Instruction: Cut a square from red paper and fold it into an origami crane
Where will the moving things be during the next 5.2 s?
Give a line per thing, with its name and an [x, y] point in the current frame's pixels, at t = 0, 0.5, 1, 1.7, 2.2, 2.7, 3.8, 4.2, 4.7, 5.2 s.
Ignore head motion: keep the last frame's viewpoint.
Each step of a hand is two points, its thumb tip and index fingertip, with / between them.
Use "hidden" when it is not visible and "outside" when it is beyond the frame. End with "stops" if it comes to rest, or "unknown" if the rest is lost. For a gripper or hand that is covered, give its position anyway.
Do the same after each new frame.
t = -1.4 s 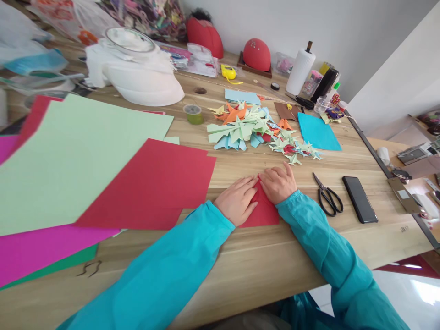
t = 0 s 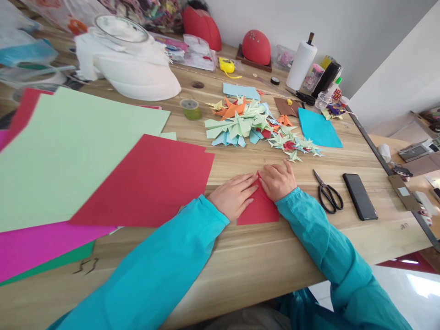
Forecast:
left hand: [252, 197]/[259, 187] [253, 197]/[259, 187] [253, 198]/[259, 187] [253, 198]/[258, 187] [253, 198]/[258, 186] [254, 197]/[258, 186] [254, 197]/[259, 186] [252, 199]/[256, 188] [242, 225]/[248, 212] [251, 182]/[257, 177]

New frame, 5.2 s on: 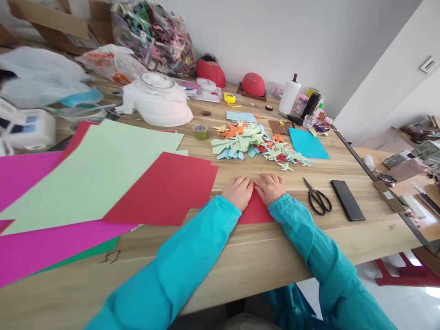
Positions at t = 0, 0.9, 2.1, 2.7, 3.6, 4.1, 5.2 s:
small folded red paper: [255, 207] [257, 209] [254, 205] [254, 211] [250, 215] [251, 216] [252, 218]
left hand: [249, 188]/[254, 184] [254, 187]/[258, 185] [237, 202]/[243, 196] [250, 193]/[250, 186] [252, 183]/[250, 191] [256, 186]/[252, 189] [256, 180]/[253, 191]
right hand: [256, 186]/[254, 180] [259, 186]/[254, 179] [260, 185]/[254, 178] [256, 196]/[261, 195] [248, 198]/[254, 200] [246, 199]/[256, 202] [246, 201]/[257, 205]

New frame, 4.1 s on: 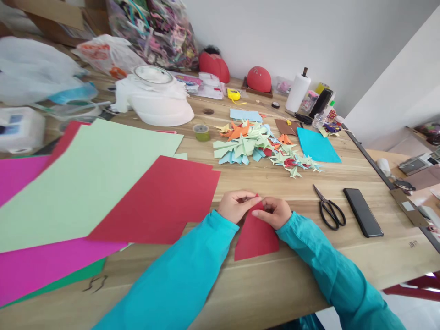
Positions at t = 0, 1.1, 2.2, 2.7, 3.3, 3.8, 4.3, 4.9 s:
small folded red paper: [256, 234] [258, 236] [254, 241] [262, 225] [258, 231] [255, 233] stops
left hand: [263, 199]/[258, 201] [263, 193]/[259, 203] [262, 205]/[263, 210] [260, 207]/[258, 212] [267, 206]/[262, 212] [269, 209]/[259, 219] stops
right hand: [251, 212]/[262, 215] [251, 215]/[263, 218] [261, 198]/[266, 204] [277, 183]/[280, 192] [272, 189]/[275, 196] [266, 198]/[267, 200] [272, 191]/[267, 194] [267, 199]/[269, 197]

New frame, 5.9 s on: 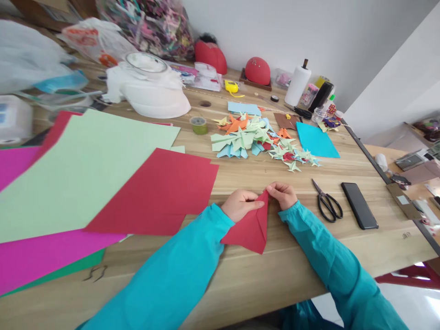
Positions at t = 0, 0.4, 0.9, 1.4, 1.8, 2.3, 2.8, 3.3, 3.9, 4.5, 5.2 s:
small folded red paper: [251, 227] [253, 226] [254, 223] [252, 232] [255, 229] [248, 206] [249, 198] [266, 183] [267, 165] [279, 175] [288, 172]
left hand: [266, 203]/[259, 211] [266, 201]/[256, 209] [261, 194]/[259, 199] [260, 191]/[257, 194] [262, 191]/[255, 196] [241, 174]/[237, 178] [233, 166]/[228, 172] [241, 171]/[234, 176] [256, 188]/[252, 186] [273, 199]/[268, 205] [274, 201]/[270, 206]
right hand: [267, 186]/[266, 193] [266, 187]/[268, 194] [262, 190]/[263, 197] [256, 199]/[260, 204] [257, 200]/[261, 202] [260, 201]/[264, 204] [272, 186]/[267, 192] [274, 183]/[273, 179] [288, 173]/[282, 174] [265, 191]/[267, 196] [274, 180]/[277, 179]

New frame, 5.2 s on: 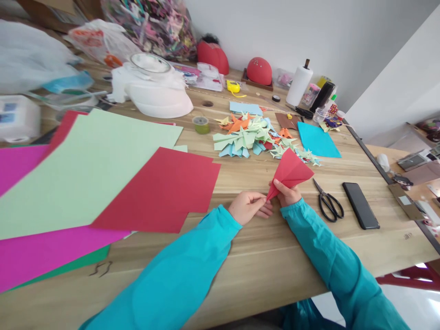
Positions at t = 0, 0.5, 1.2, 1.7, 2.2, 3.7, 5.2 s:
small folded red paper: [289, 171] [285, 172] [296, 169] [287, 173] [262, 163] [259, 180] [256, 181]
left hand: [275, 200]/[271, 205] [273, 198]/[270, 198] [272, 198]/[268, 206] [271, 195]/[265, 204] [251, 190]/[249, 196] [247, 186]/[247, 189] [249, 187]/[246, 192]
right hand: [275, 179]/[278, 179] [269, 184]/[269, 188] [281, 174]/[282, 174] [280, 176]/[281, 175] [272, 184]/[273, 174] [266, 188]/[265, 190] [264, 186]/[268, 191]

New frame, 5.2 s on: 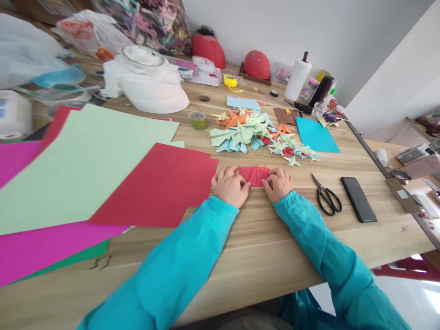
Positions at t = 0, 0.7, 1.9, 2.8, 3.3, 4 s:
left hand: [247, 182]/[244, 188] [247, 184]/[247, 187] [247, 185]/[247, 188] [249, 187]/[258, 177] [250, 188]/[259, 177] [246, 189]/[255, 179]
right hand: [262, 181]/[266, 186] [263, 182]/[268, 188] [263, 182]/[268, 188] [263, 182]/[270, 183] [263, 190]/[255, 187] [261, 189]/[255, 189]

